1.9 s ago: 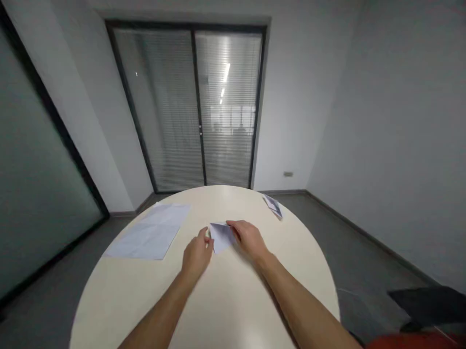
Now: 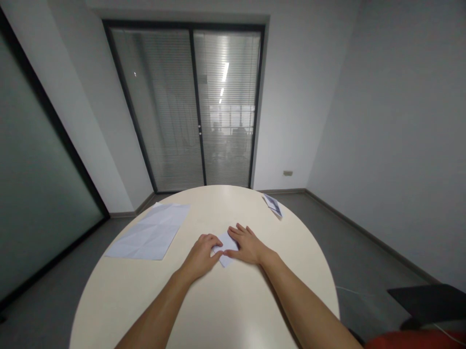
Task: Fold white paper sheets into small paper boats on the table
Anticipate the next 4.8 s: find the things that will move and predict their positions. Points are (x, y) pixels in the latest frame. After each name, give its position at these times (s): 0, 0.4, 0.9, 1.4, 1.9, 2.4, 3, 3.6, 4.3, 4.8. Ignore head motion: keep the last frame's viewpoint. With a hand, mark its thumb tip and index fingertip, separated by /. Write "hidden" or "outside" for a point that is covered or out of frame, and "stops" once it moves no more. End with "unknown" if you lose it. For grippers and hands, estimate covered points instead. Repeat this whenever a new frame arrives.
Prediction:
left hand: (220, 252)/(223, 247) (220, 252)/(222, 248) (220, 250)/(222, 244) (224, 256)/(229, 252) (221, 249)/(225, 247) (220, 246)/(224, 247) (216, 240)/(218, 244) (214, 238)/(215, 243) (213, 241)/(217, 238) (212, 244)/(219, 236)
right hand: (225, 254)/(225, 231) (224, 263)/(224, 233) (230, 245)/(230, 227) (235, 238)/(231, 228) (234, 239)/(229, 238) (229, 238)/(231, 244) (229, 233)/(231, 244) (232, 238)/(231, 237) (234, 238)/(228, 234) (233, 241)/(228, 238)

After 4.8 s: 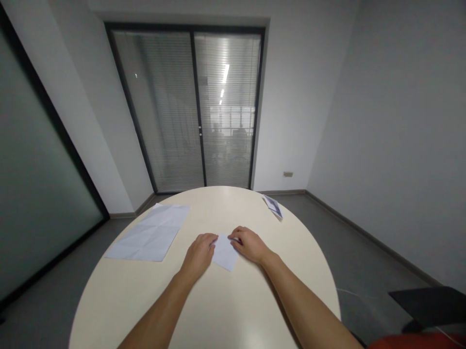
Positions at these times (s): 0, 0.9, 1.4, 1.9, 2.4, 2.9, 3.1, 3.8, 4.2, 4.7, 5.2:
white folded paper boat: (225, 252) (227, 250) (229, 254) (228, 254) (226, 252) (223, 232) (223, 235) stops
left hand: (212, 245)/(219, 237) (218, 246)/(219, 246) (218, 251)/(223, 247) (217, 251)/(221, 235) (218, 241)/(219, 242) (208, 236)/(213, 234) (208, 241)/(214, 235) (210, 248)/(217, 243) (211, 246)/(215, 245) (212, 242)/(216, 244) (211, 245)/(217, 234)
right hand: (233, 242)/(228, 239) (237, 237)/(236, 236) (237, 237)/(237, 239) (231, 234)/(229, 231) (227, 241)/(226, 230) (235, 231)/(230, 230) (237, 236)/(228, 234) (237, 246)/(226, 242) (235, 243)/(228, 236) (234, 237)/(229, 232) (237, 239)/(227, 234)

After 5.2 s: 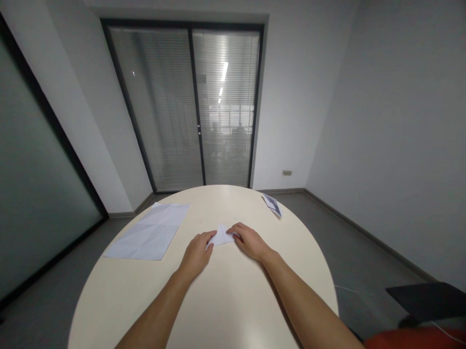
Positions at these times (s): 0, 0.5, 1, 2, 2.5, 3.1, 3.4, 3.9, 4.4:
left hand: (210, 244)/(217, 232) (212, 245)/(219, 242) (219, 250)/(224, 238) (219, 251)/(224, 240) (219, 250)/(224, 240) (220, 246)/(222, 238) (217, 243)/(219, 234) stops
right hand: (236, 237)/(226, 233) (232, 240)/(225, 238) (229, 248)/(226, 244) (231, 246)/(228, 241) (229, 245)/(227, 242) (227, 244)/(227, 241) (227, 242)/(227, 241) (229, 235)/(225, 234) (232, 233)/(225, 228)

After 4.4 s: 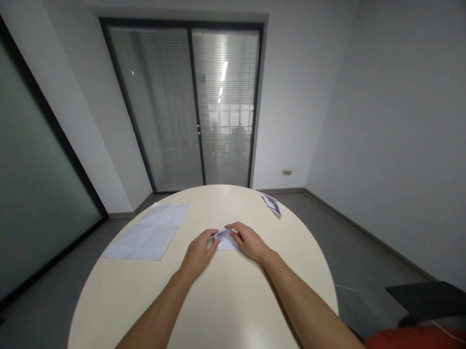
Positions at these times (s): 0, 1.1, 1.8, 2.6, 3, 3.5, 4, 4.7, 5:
left hand: (218, 240)/(220, 232) (223, 249)/(229, 240) (225, 252)/(230, 253) (218, 248)/(221, 242) (221, 250)/(222, 244) (222, 252)/(223, 243) (222, 251)/(225, 250) (219, 247)/(222, 244) (218, 247)/(219, 240)
right hand: (232, 233)/(225, 228) (229, 231)/(226, 238) (231, 241)/(225, 234) (226, 257)/(223, 238) (227, 251)/(224, 237) (229, 244)/(225, 237) (229, 244)/(226, 243) (228, 257)/(227, 243) (226, 260)/(225, 235)

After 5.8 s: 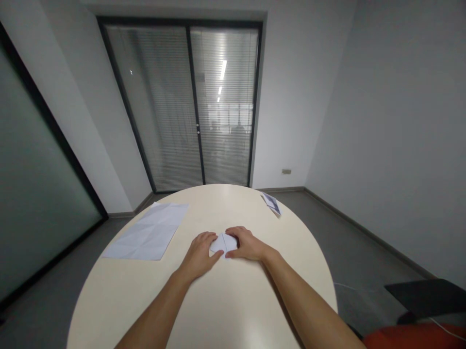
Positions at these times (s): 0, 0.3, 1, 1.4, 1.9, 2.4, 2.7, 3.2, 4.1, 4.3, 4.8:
white folded paper boat: (224, 243) (223, 243) (223, 236) (222, 235) (222, 235) (222, 236) (220, 232) (219, 229) (223, 231) stops
left hand: (220, 252)/(219, 238) (219, 251)/(219, 237) (215, 237)/(218, 229) (214, 234)/(216, 233) (214, 233)/(217, 234) (210, 231)/(212, 232) (206, 230)/(207, 230) (202, 228)/(202, 225) (206, 233)/(208, 231) (206, 233)/(209, 231) (216, 239)/(223, 228)
right hand: (226, 258)/(225, 234) (227, 255)/(225, 233) (229, 233)/(226, 225) (228, 230)/(227, 228) (229, 229)/(228, 229) (233, 227)/(232, 227) (236, 226)/(234, 222) (239, 228)/(233, 221) (230, 241)/(229, 222) (230, 239)/(228, 226) (230, 236)/(229, 234)

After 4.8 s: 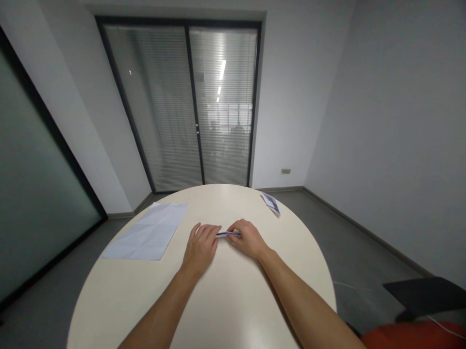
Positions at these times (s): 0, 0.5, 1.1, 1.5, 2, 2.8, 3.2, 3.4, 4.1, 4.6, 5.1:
white folded paper boat: (223, 234) (223, 236) (222, 237) (223, 238) (223, 238) (222, 237) (222, 237) (222, 235) (235, 218) (245, 212) (252, 209)
left hand: (216, 239)/(223, 228) (219, 240)/(222, 238) (218, 241)/(220, 242) (216, 241)/(217, 244) (214, 241)/(217, 241) (211, 241)/(215, 241) (210, 240)/(214, 239) (209, 240)/(213, 236) (207, 242)/(207, 231) stops
right hand: (230, 236)/(229, 234) (226, 238)/(225, 238) (225, 240)/(224, 240) (227, 240)/(225, 240) (234, 237)/(228, 237) (235, 238)/(229, 237) (235, 236)/(228, 236) (236, 235)/(229, 234) (249, 222)/(246, 220) (259, 221)/(252, 216) (259, 225)/(255, 221)

